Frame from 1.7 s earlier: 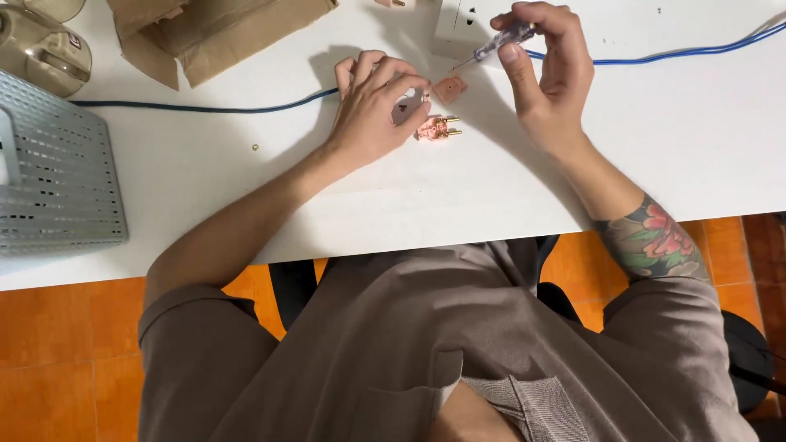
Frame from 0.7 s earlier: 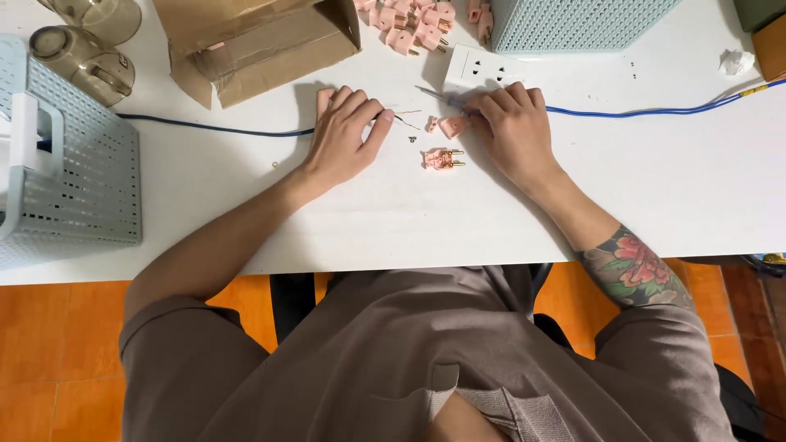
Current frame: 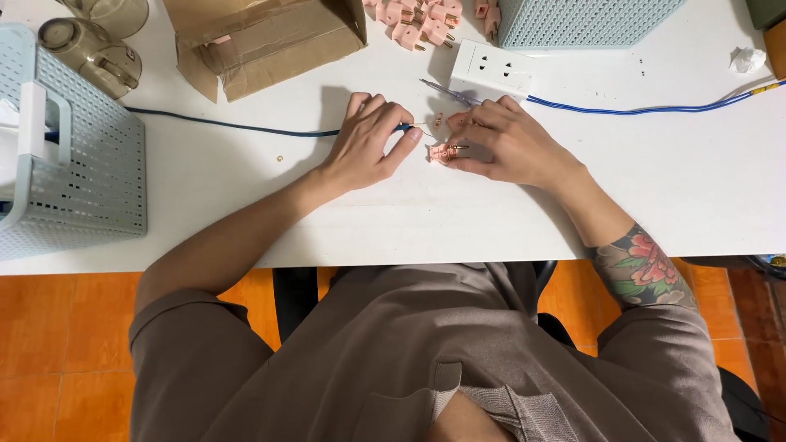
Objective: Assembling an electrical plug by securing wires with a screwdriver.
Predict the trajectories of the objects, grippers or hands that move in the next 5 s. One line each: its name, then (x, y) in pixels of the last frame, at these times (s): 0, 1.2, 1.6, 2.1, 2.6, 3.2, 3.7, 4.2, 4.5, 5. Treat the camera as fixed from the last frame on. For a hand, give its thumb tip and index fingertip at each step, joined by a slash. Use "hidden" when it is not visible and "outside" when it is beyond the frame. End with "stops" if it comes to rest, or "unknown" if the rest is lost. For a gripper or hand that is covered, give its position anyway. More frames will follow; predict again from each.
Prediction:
left hand: (418, 133)/(411, 130) (425, 141)/(414, 147) (423, 142)/(414, 148) (426, 142)/(416, 147) (424, 141)/(414, 148) (424, 141)/(413, 149) (421, 136)/(409, 145) (429, 164)/(412, 152) stops
right hand: (442, 167)/(451, 142) (435, 144)/(440, 138) (440, 143)/(446, 136) (442, 140)/(446, 139) (439, 143)/(444, 133) (439, 144)/(442, 137) (448, 141)/(458, 132) (448, 153)/(455, 140) stops

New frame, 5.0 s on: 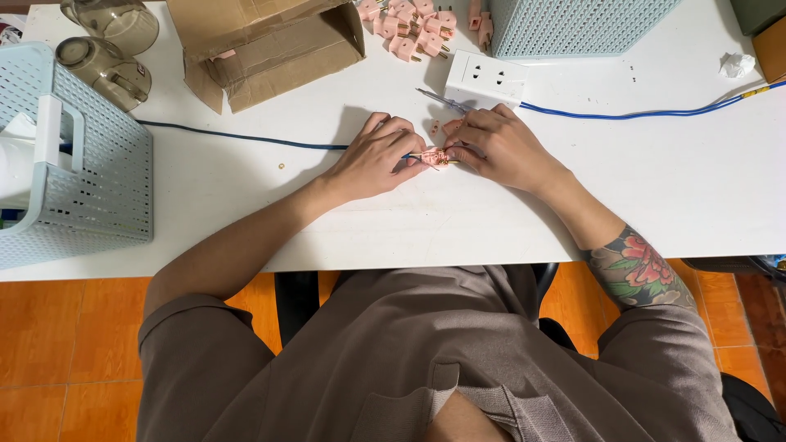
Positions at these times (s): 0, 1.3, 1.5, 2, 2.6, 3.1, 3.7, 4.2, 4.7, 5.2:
brass plug pin: hidden (446, 148) (443, 141) (436, 147) (434, 148) (433, 144) (434, 143) (452, 127) (449, 132) (444, 136)
left hand: (424, 164)/(411, 161) (423, 164)/(412, 159) (422, 152)/(410, 152) (421, 144)/(407, 151) (427, 151)/(406, 150) (422, 143)/(406, 147) (419, 141)/(404, 148) (412, 130)/(397, 147) (417, 136)/(405, 150) (419, 140)/(404, 154)
right hand: (445, 154)/(453, 144) (445, 153)/(452, 143) (441, 148)/(447, 140) (432, 152)/(437, 143) (431, 151)/(428, 144) (433, 150)/(428, 142) (432, 149)/(429, 141) (449, 132)/(449, 125) (449, 135)/(444, 126) (447, 140)/(441, 132)

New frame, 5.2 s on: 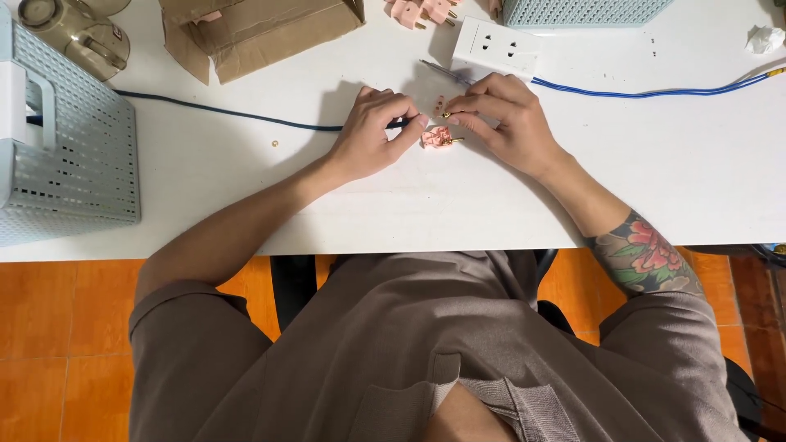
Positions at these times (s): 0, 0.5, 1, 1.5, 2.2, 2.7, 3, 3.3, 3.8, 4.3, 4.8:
left hand: (423, 118)/(407, 132) (425, 120)/(408, 134) (431, 152)/(428, 119) (423, 140)/(428, 122) (422, 142)/(429, 122) (421, 143)/(430, 122) (421, 137)/(425, 123) (420, 139)/(424, 125) (421, 139)/(425, 127) (422, 141)/(424, 133) (419, 140)/(422, 133)
right hand: (454, 119)/(448, 109) (447, 123)/(443, 113) (444, 130)/(441, 121) (443, 129)/(441, 119) (437, 130)/(440, 120) (439, 131)/(442, 123) (441, 129)/(439, 123) (446, 127)/(441, 123) (455, 130)/(448, 123) stops

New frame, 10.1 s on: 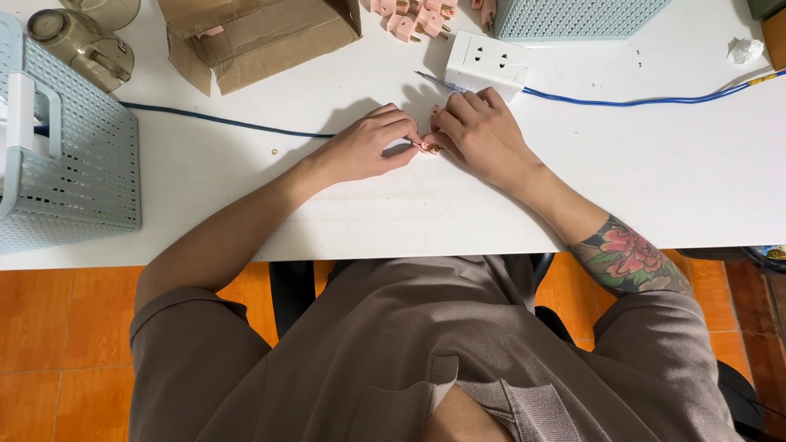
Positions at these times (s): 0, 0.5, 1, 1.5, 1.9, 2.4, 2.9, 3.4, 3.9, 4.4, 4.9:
brass plug pin: (438, 151) (442, 150) (441, 150) (441, 149) (441, 150) (441, 151) (441, 152) (439, 148) (439, 146) (438, 141) (434, 135)
left hand: (414, 149)/(411, 147) (415, 148)/(413, 147) (415, 148)/(412, 146) (415, 148)/(412, 146) (415, 148)/(413, 146) (415, 149)/(412, 147) (417, 149)/(418, 145) (421, 150)/(425, 143) (425, 151)/(429, 147) (427, 146)/(424, 144) (427, 140)/(426, 143)
right hand: (429, 134)/(442, 126) (427, 133)/(443, 127) (429, 130)/(445, 130) (426, 132)/(443, 127) (433, 128)/(446, 128) (429, 132)/(444, 128) (439, 156)/(453, 139) (441, 157)/(450, 144) (442, 152)/(451, 145) (435, 149)/(442, 139) (433, 142)/(432, 131)

